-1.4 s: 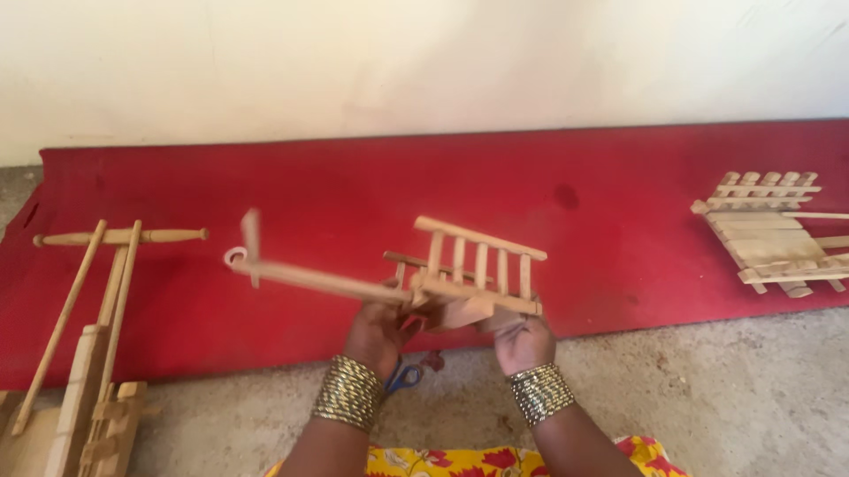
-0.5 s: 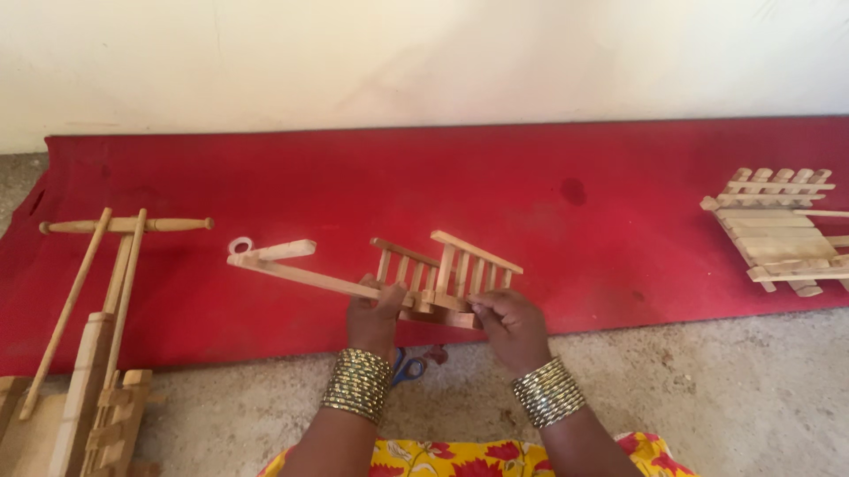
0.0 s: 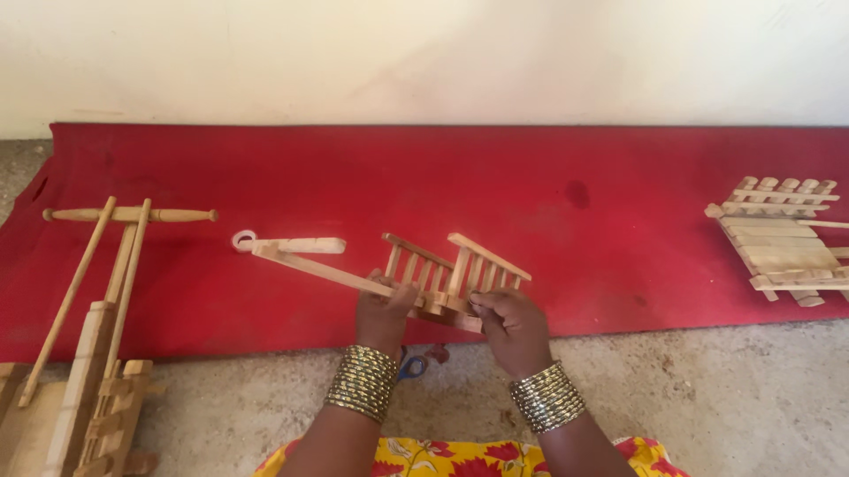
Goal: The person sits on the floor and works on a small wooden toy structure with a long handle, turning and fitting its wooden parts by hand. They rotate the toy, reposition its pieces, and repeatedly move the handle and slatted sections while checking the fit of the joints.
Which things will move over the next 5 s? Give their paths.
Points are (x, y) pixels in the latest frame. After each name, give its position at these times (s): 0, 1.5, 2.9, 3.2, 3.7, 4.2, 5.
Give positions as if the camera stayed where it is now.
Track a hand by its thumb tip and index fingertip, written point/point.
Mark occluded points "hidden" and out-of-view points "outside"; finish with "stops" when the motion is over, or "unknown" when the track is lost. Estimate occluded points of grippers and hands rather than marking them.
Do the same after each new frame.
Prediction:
small wooden toy cart with slatted sides and long handle: (424, 291) (416, 290) (395, 288) (400, 287) (401, 289) stops
left hand: (410, 285)/(398, 283) (410, 295)/(393, 262) (373, 281)/(371, 271) (381, 282)/(380, 269) (382, 288)/(377, 272) (383, 285)/(378, 274) (405, 285)/(397, 294)
right hand: (483, 310)/(476, 301) (510, 297)/(502, 291) (467, 331)/(466, 309) (455, 329)/(451, 310) (486, 329)/(486, 320) (474, 330)/(472, 315) (488, 344)/(486, 329)

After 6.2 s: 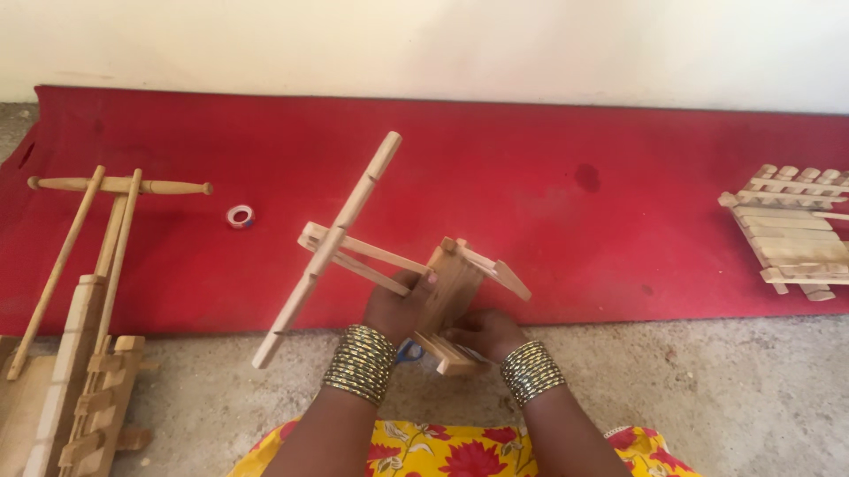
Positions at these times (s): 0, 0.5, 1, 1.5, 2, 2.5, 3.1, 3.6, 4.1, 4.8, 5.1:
small wooden toy cart with slatted sides and long handle: (438, 281) (435, 278) (437, 279) (436, 279) (442, 284) (442, 282) (445, 277) (461, 278) (434, 295) (426, 303) (424, 304)
left hand: (431, 277)/(428, 283) (428, 273)/(425, 281) (433, 274)/(426, 280) (436, 274)/(432, 282) (441, 276)/(436, 283) (442, 275)/(439, 285) (441, 270)/(440, 272) (455, 272)/(457, 284) (438, 283)/(429, 280) (426, 291)/(415, 285) (427, 292)/(416, 287)
right hand: (452, 337)/(456, 333) (444, 323)/(448, 314) (450, 308)/(450, 303) (452, 287)/(452, 275) (457, 277)/(455, 273) (462, 280)/(460, 275) (514, 258)/(513, 253) (529, 246)/(525, 254) (507, 293)/(500, 290) (475, 326)/(475, 327) (470, 300)/(467, 294)

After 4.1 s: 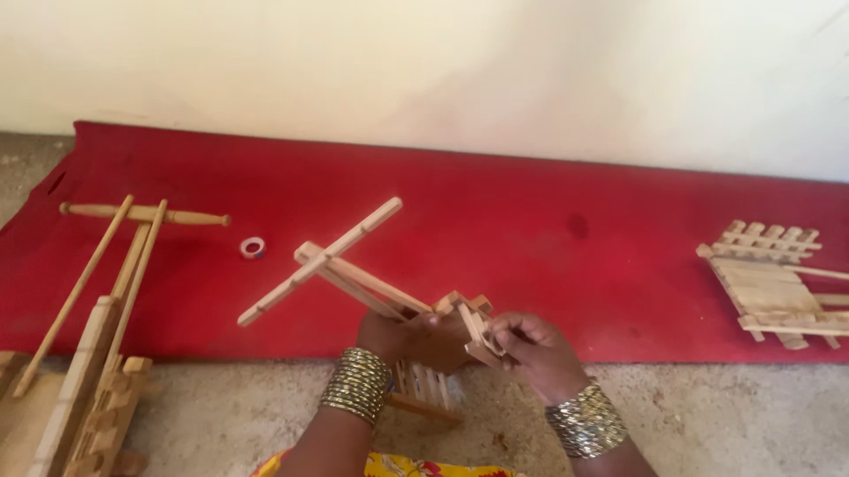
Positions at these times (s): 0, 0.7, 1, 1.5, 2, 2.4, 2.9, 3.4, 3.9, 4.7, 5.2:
small wooden toy cart with slatted sides and long handle: (431, 331) (423, 338) (422, 340) (420, 336) (419, 334) (416, 331) (415, 331) (415, 333) (414, 337) (418, 334) (427, 336)
left hand: (435, 319)/(426, 317) (423, 327)/(413, 321) (425, 327)/(414, 323) (424, 326)/(411, 318) (418, 319)/(407, 314) (412, 316)/(402, 313) (414, 316)/(406, 312) (416, 316)/(407, 312) (418, 324)/(407, 317) (418, 318)/(407, 317) (429, 319)/(417, 317)
right hand: (502, 331)/(495, 329) (471, 362)/(470, 363) (466, 336)/(464, 331) (473, 329)/(471, 327) (487, 336)/(479, 331) (487, 338)/(482, 336) (489, 327)/(488, 324) (496, 328)/(496, 328) (486, 327)/(481, 324) (493, 335)/(487, 326) (492, 326)/(488, 320)

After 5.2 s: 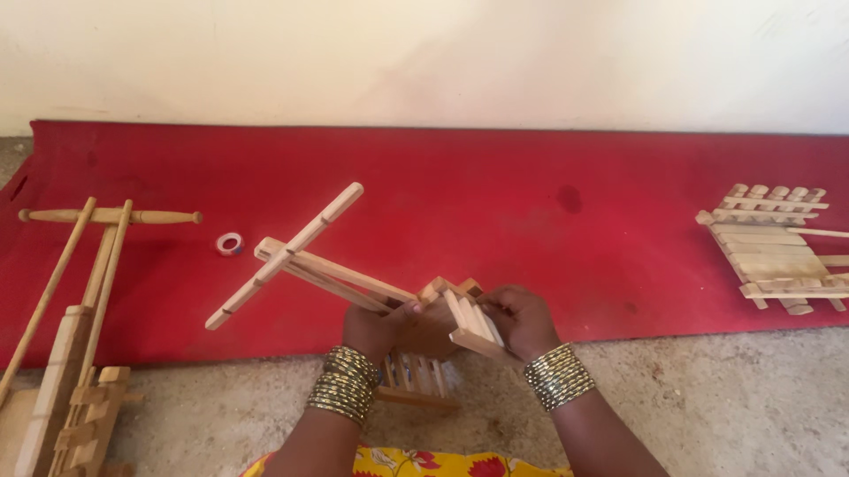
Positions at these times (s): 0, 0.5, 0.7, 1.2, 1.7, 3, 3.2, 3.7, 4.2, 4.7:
small wooden toy cart with slatted sides and long handle: (421, 322) (427, 322) (432, 322) (441, 327) (446, 326) (415, 296) (418, 297) (416, 297) (416, 296) (407, 295)
left hand: (421, 305)/(409, 303) (430, 307)/(418, 303) (434, 308)/(423, 307) (447, 317)/(435, 310) (451, 317)/(442, 315) (410, 283)/(415, 298) (404, 284)/(409, 294) (398, 286)/(406, 297) (395, 282)/(403, 294) (387, 277)/(393, 288)
right hand: (486, 308)/(482, 302) (484, 305)/(479, 296) (487, 304)/(484, 295) (490, 301)/(482, 301) (493, 297)/(485, 293) (438, 304)/(430, 293) (458, 301)/(459, 293) (457, 314)/(457, 305) (470, 308)/(467, 296) (461, 319)/(465, 312)

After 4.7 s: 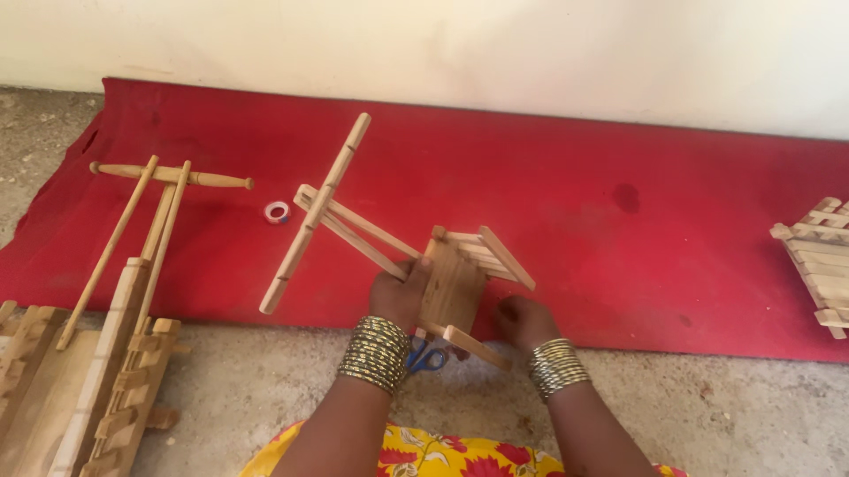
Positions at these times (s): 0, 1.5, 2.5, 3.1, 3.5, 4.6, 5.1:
small wooden toy cart with slatted sides and long handle: (442, 280) (438, 269) (436, 272) (433, 273) (434, 275) (457, 278) (467, 283)
left hand: (425, 260)/(429, 271) (419, 254)/(423, 267) (416, 258)/(425, 264) (410, 257)/(421, 262) (410, 259)/(420, 265) (443, 265)/(448, 257) (452, 271)/(457, 264)
right hand: (493, 310)/(498, 303) (494, 355)/(508, 317) (470, 361)/(495, 313) (477, 363)/(510, 322) (506, 357)/(517, 320) (539, 303)/(539, 275) (534, 302)/(533, 269)

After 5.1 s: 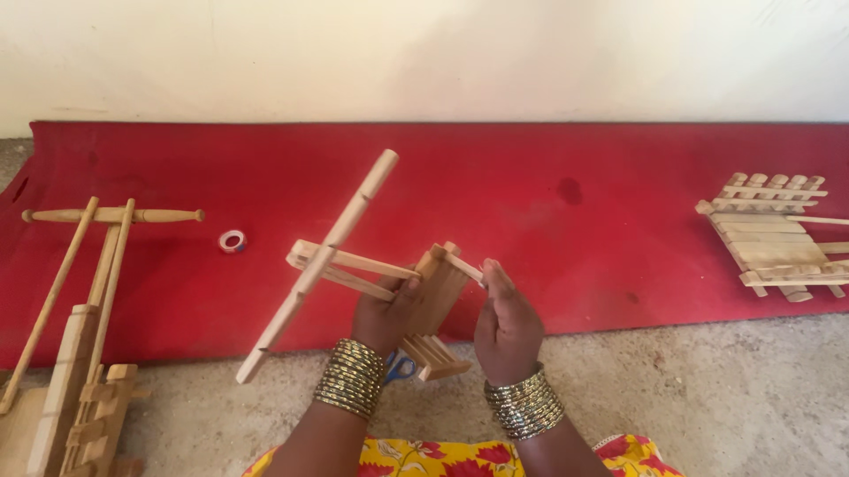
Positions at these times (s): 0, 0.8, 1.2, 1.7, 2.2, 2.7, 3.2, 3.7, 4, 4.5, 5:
small wooden toy cart with slatted sides and long handle: (431, 289) (431, 284) (413, 292) (408, 284) (426, 308) (418, 292) (420, 283) (420, 283) (403, 280) (403, 281) (405, 290)
left hand: (415, 279)/(420, 272) (420, 272)/(404, 273) (399, 266)/(402, 276) (393, 266)/(372, 256) (420, 304)/(410, 284) (414, 305)/(410, 263) (421, 295)/(412, 250) (425, 291)/(416, 248) (396, 293)/(394, 249) (402, 287)/(409, 250) (413, 301)/(400, 269)
right hand: (496, 299)/(491, 268) (507, 296)/(496, 281) (491, 298)/(482, 285) (501, 292)/(501, 278) (482, 301)/(476, 295) (446, 325)/(440, 314) (438, 318)/(431, 318) (444, 269)/(440, 271) (424, 303)/(415, 305) (424, 263)/(418, 259) (441, 324)/(437, 317)

